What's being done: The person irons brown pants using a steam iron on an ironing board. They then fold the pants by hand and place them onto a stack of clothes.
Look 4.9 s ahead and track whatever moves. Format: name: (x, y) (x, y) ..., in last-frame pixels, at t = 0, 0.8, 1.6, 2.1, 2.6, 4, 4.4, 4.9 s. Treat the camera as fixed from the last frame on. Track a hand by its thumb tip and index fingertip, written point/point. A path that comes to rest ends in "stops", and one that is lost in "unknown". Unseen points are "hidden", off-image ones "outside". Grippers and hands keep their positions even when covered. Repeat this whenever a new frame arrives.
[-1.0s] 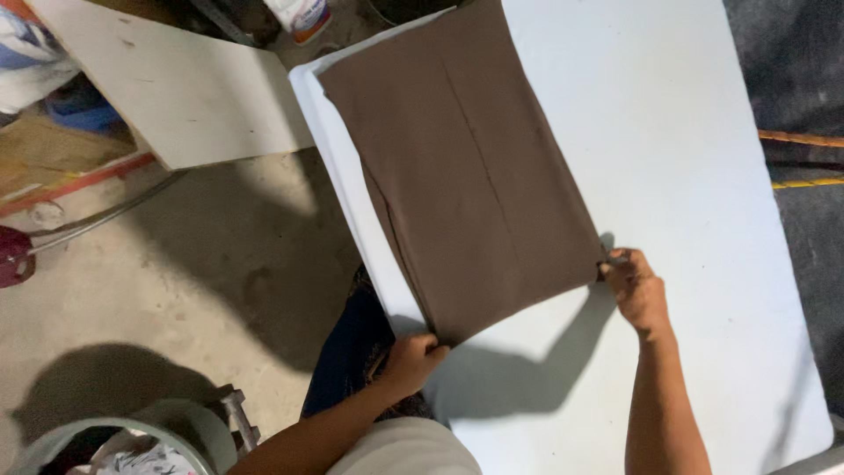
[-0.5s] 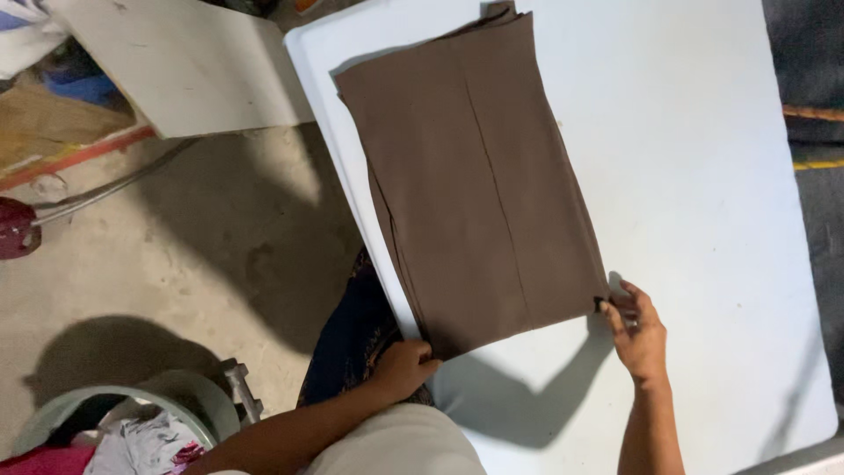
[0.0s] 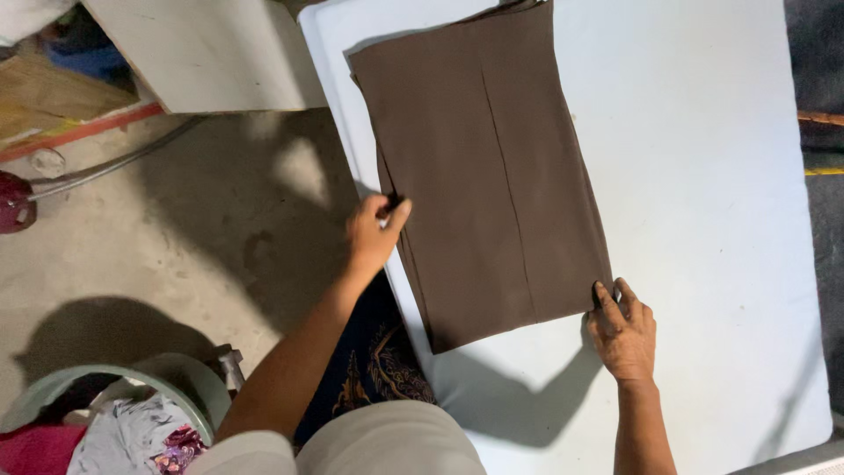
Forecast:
brown pants: (481, 178) (480, 175) (472, 178) (472, 188) (469, 151) (472, 130) (469, 135) (491, 151)
left hand: (407, 205)/(388, 200) (396, 125)/(368, 111) (432, 260)/(428, 254) (446, 358)/(446, 350) (368, 108)/(368, 103) (436, 181)/(431, 126) (447, 244)/(460, 191) (447, 139)/(446, 82)
right hand: (590, 317)/(594, 286) (589, 315)/(595, 287) (593, 312)/(596, 287) (610, 319)/(604, 300) (601, 79)/(601, 96) (496, 165)/(533, 136) (535, 182)/(567, 159) (428, 225)/(466, 193)

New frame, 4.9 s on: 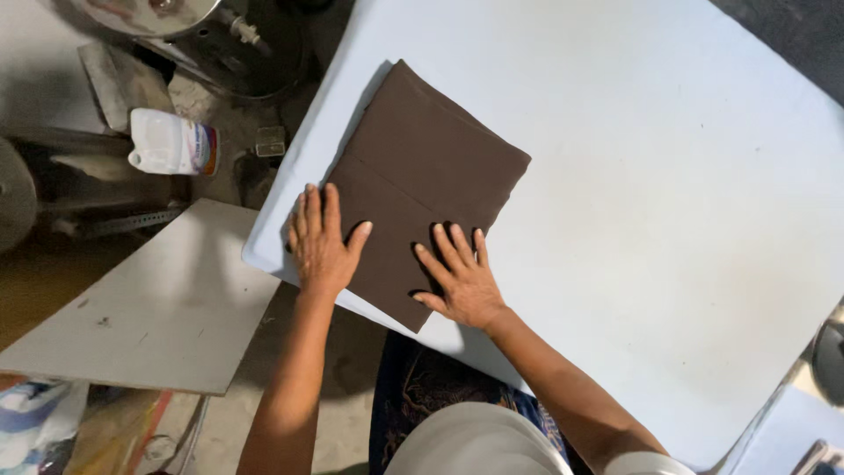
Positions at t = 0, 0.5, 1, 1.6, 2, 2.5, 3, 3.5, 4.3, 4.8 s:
brown pants: (409, 195) (425, 193) (426, 213) (496, 220) (526, 239) (505, 215) (501, 204) (506, 213) (505, 231) (576, 392)
left hand: (369, 221)/(327, 181) (373, 224)/(324, 187) (397, 261)/(384, 253) (508, 301)/(499, 295) (421, 228)/(409, 218) (404, 189)/(394, 194) (440, 176)/(405, 141) (455, 186)/(435, 169) (458, 189)/(470, 162) (584, 349)/(591, 324)
right hand: (416, 294)/(421, 244) (448, 271)/(454, 258) (474, 295)/(474, 275) (605, 235)/(607, 228) (591, 305)/(591, 300) (525, 310)/(519, 318) (533, 285)/(539, 291) (540, 280)/(534, 275) (541, 299)/(549, 277) (579, 449)/(587, 427)

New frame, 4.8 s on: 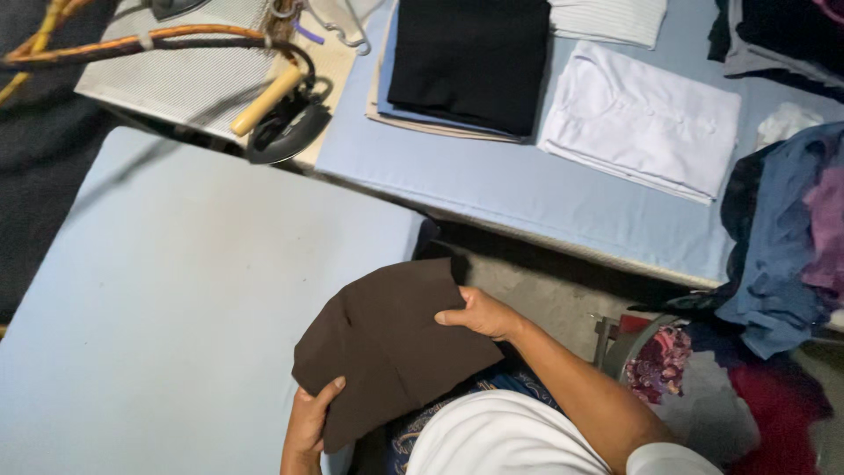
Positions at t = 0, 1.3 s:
brown pants: (392, 346) (408, 50)
left hand: (342, 380)/(336, 355) (349, 40)/(349, 32)
right hand: (441, 318)/(428, 302) (467, 69)/(471, 65)

